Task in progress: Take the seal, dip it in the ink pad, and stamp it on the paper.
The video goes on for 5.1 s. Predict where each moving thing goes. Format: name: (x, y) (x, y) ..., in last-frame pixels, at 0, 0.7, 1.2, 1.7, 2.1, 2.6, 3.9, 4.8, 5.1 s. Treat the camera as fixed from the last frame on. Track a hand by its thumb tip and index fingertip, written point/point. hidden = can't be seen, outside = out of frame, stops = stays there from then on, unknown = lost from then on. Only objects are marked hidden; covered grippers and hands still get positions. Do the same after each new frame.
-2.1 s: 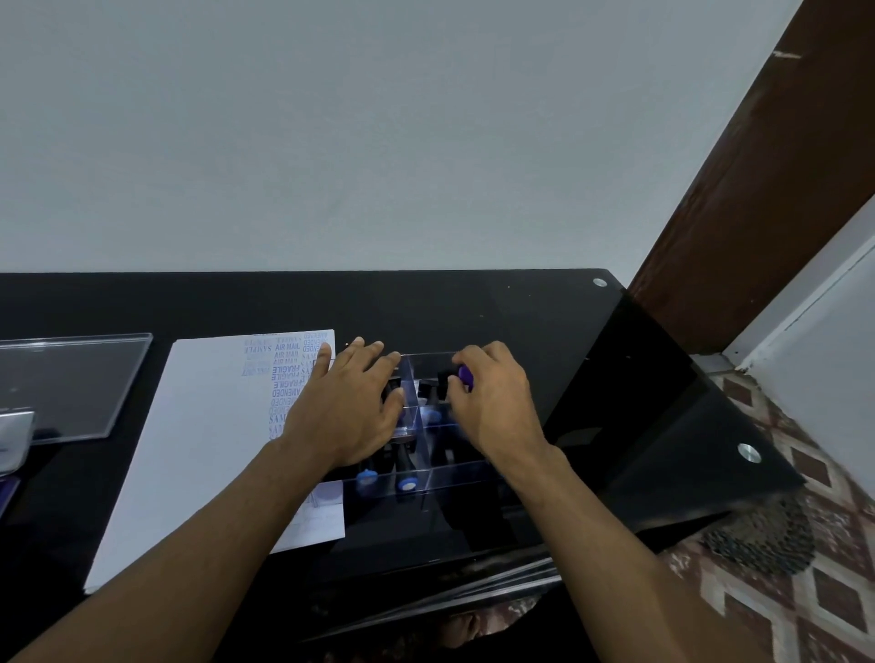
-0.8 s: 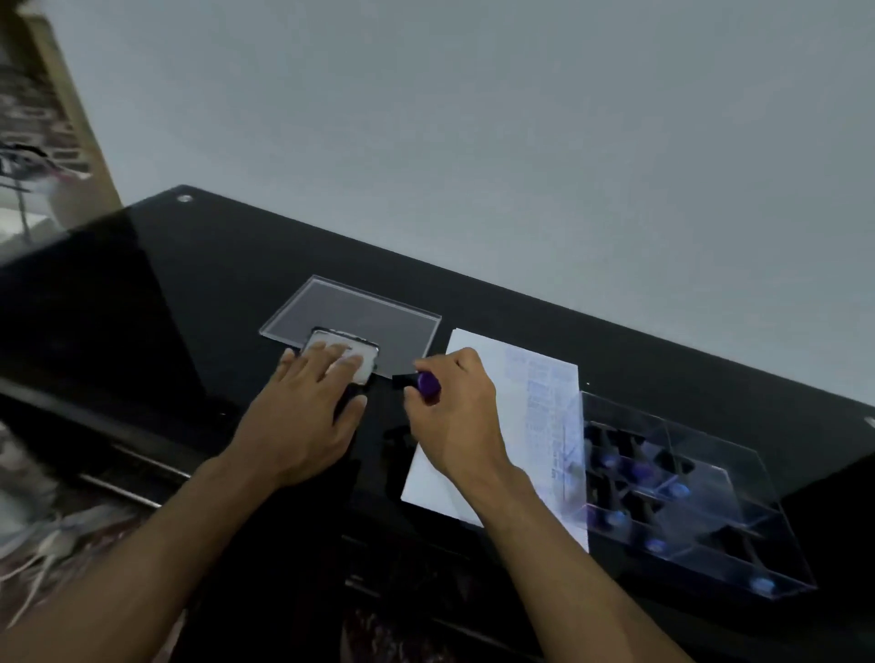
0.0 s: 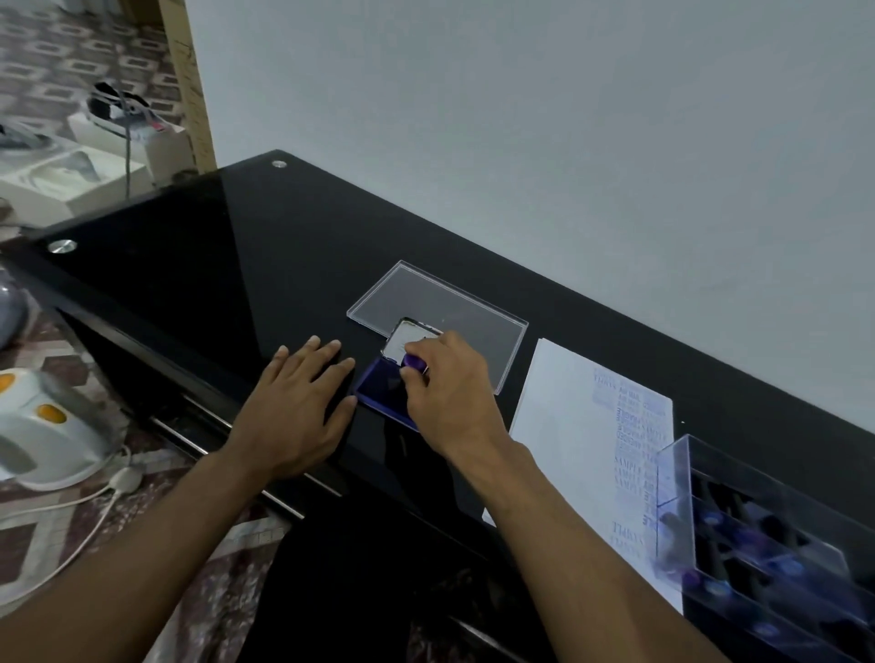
black rubber stamp with purple knob: (413, 368) (409, 371) (408, 372) (407, 372) (407, 371) (455, 366) (635, 401) (617, 396) (617, 396)
left hand: (352, 396)/(349, 364) (352, 396)/(347, 364) (353, 395)/(349, 362) (353, 397)/(347, 362) (353, 395)/(347, 363) (393, 392)/(387, 348) (580, 398)/(570, 363) stops
right hand: (408, 362)/(407, 348) (399, 371)/(401, 358) (399, 369)/(401, 355) (399, 370)/(401, 355) (406, 363)/(404, 353) (451, 360)/(457, 332) (639, 396)/(643, 379) (621, 388)/(626, 371) (621, 388)/(623, 376)

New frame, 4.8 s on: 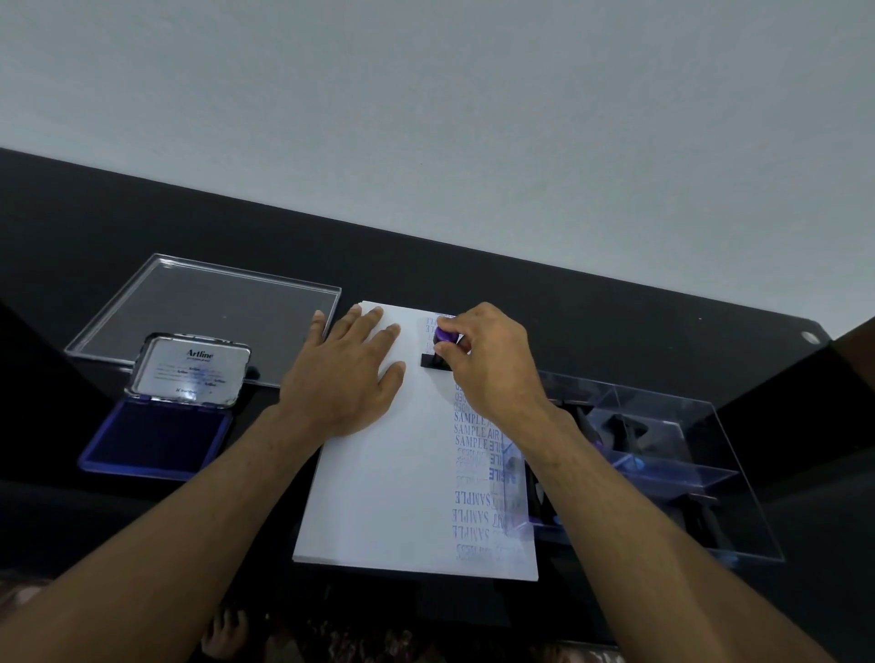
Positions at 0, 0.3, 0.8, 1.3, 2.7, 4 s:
black rubber stamp with purple knob: (440, 347) (440, 347) (439, 347) (440, 348) (479, 328) (292, 348)
left hand: (401, 363)/(394, 322) (403, 362)/(394, 322) (401, 362)/(393, 323) (401, 361)/(394, 321) (400, 361)/(393, 324) (208, 393)/(214, 346)
right hand: (439, 339)/(445, 316) (440, 339)/(442, 322) (439, 334)/(444, 313) (438, 339)/(444, 318) (499, 314)/(505, 303) (305, 338)/(311, 308)

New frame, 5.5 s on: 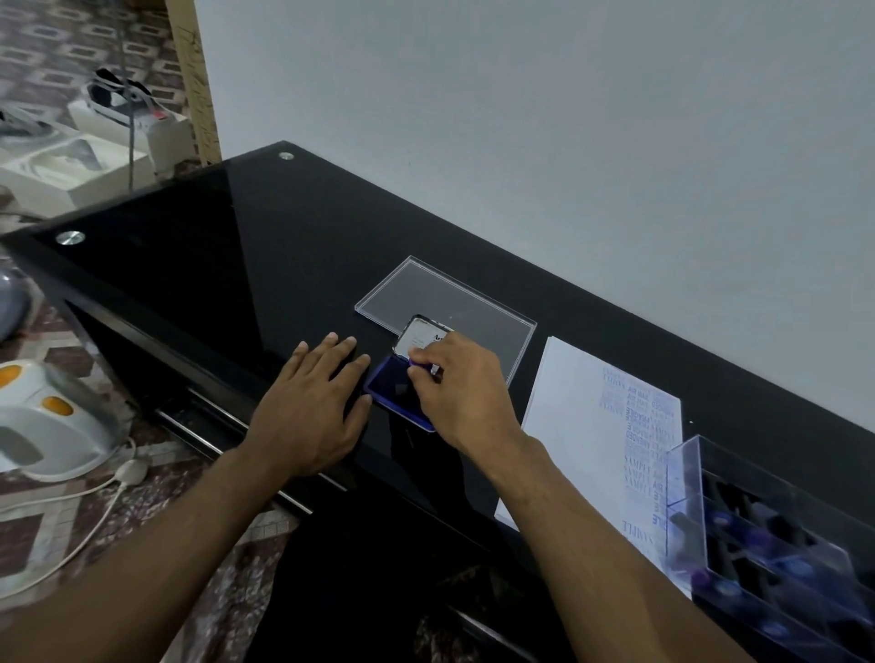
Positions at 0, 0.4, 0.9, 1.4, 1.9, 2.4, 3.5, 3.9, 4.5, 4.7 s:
black rubber stamp with purple knob: (418, 370) (417, 371) (417, 371) (449, 366) (593, 402) (652, 410) (634, 404) stops
left hand: (368, 395)/(362, 360) (368, 395)/(362, 360) (368, 395)/(363, 359) (383, 390)/(375, 346) (533, 409)/(529, 361) (590, 410)/(582, 371) (586, 407)/(575, 378) stops
right hand: (415, 361)/(409, 348) (413, 363)/(410, 351) (417, 362)/(411, 352) (452, 358)/(450, 332) (602, 404)/(596, 375) (661, 406)/(661, 389) (645, 398)/(641, 380) (644, 395)/(640, 382) stops

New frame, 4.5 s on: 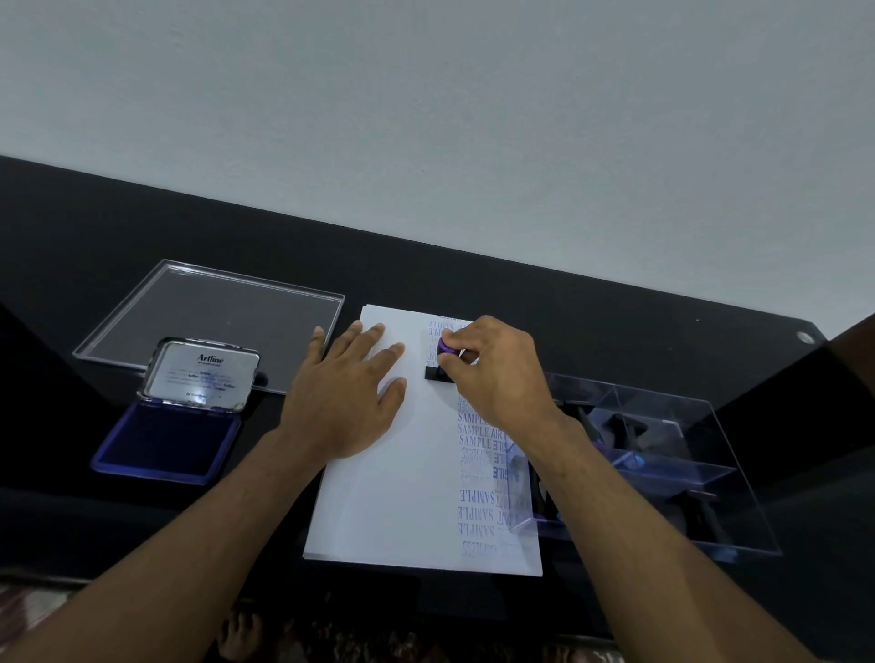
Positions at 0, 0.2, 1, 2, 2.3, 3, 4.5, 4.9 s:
black rubber stamp with purple knob: (444, 360) (444, 358) (444, 358) (490, 337) (491, 337) (489, 338) (130, 432) (140, 428)
left hand: (401, 378)/(398, 344) (401, 378)/(398, 344) (404, 378)/(398, 343) (400, 379)/(397, 343) (401, 378)/(397, 343) (402, 377)/(398, 339) (86, 474)/(82, 417) (90, 474)/(84, 422)
right hand: (443, 348)/(448, 330) (446, 342)/(447, 334) (445, 343)/(446, 328) (517, 324)/(514, 308) (519, 324)/(516, 308) (516, 323)/(515, 307) (128, 419)/(120, 400) (135, 427)/(125, 404)

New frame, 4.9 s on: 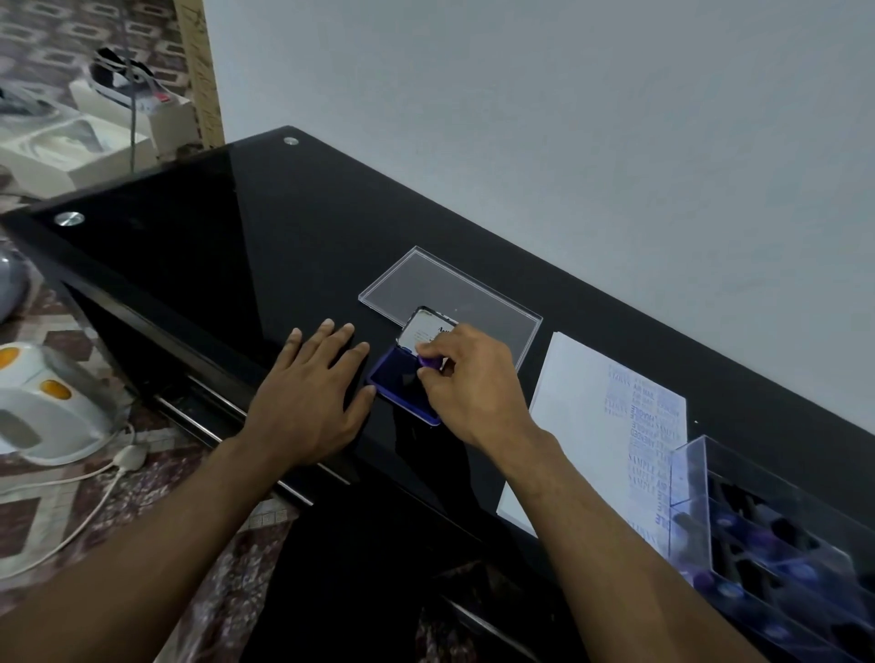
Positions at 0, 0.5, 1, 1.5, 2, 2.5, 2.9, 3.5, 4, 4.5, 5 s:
black rubber stamp with purple knob: (424, 366) (422, 366) (423, 365) (427, 365) (577, 396) (670, 416) (654, 407) (639, 409) (634, 408) stops
left hand: (371, 385)/(360, 347) (373, 384)/(361, 346) (373, 385)/(361, 347) (374, 383)/(365, 340) (511, 399)/(503, 347) (587, 414)/(581, 373) (600, 408)/(592, 369) (597, 407)/(588, 375) stops
right hand: (423, 365)/(418, 345) (422, 359)/(417, 343) (423, 360)/(417, 342) (431, 359)/(422, 342) (581, 391)/(582, 369) (679, 417)/(674, 403) (662, 404)/(663, 388) (649, 401)/(650, 382) (645, 399)/(644, 384) (642, 399)/(641, 385) (640, 402)/(639, 391)

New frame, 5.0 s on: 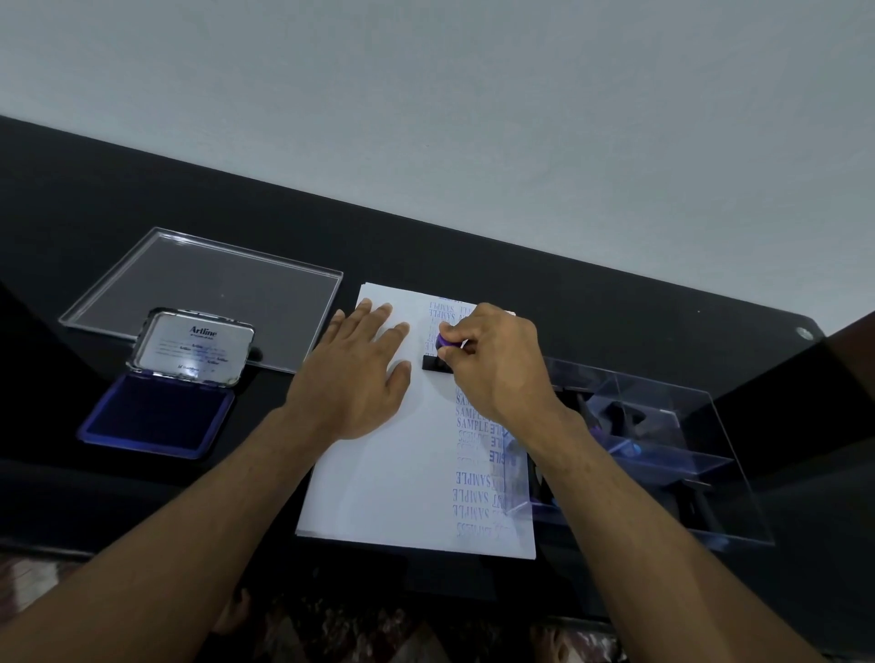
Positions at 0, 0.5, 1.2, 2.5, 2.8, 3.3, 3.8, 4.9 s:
black rubber stamp with purple knob: (442, 351) (442, 351) (442, 351) (475, 326) (480, 332) (489, 333) (636, 396) (688, 497)
left hand: (406, 361)/(401, 325) (406, 361)/(400, 323) (406, 361)/(400, 324) (403, 363)/(401, 322) (403, 362)/(401, 322) (403, 362)/(401, 319) (545, 423)/(537, 369) (639, 483)/(623, 431)
right hand: (446, 339)/(445, 327) (445, 341)/(445, 327) (447, 339)/(445, 327) (489, 318)/(492, 300) (498, 324)/(501, 308) (511, 326)/(515, 308) (660, 385)/(670, 371) (696, 508)/(699, 496)

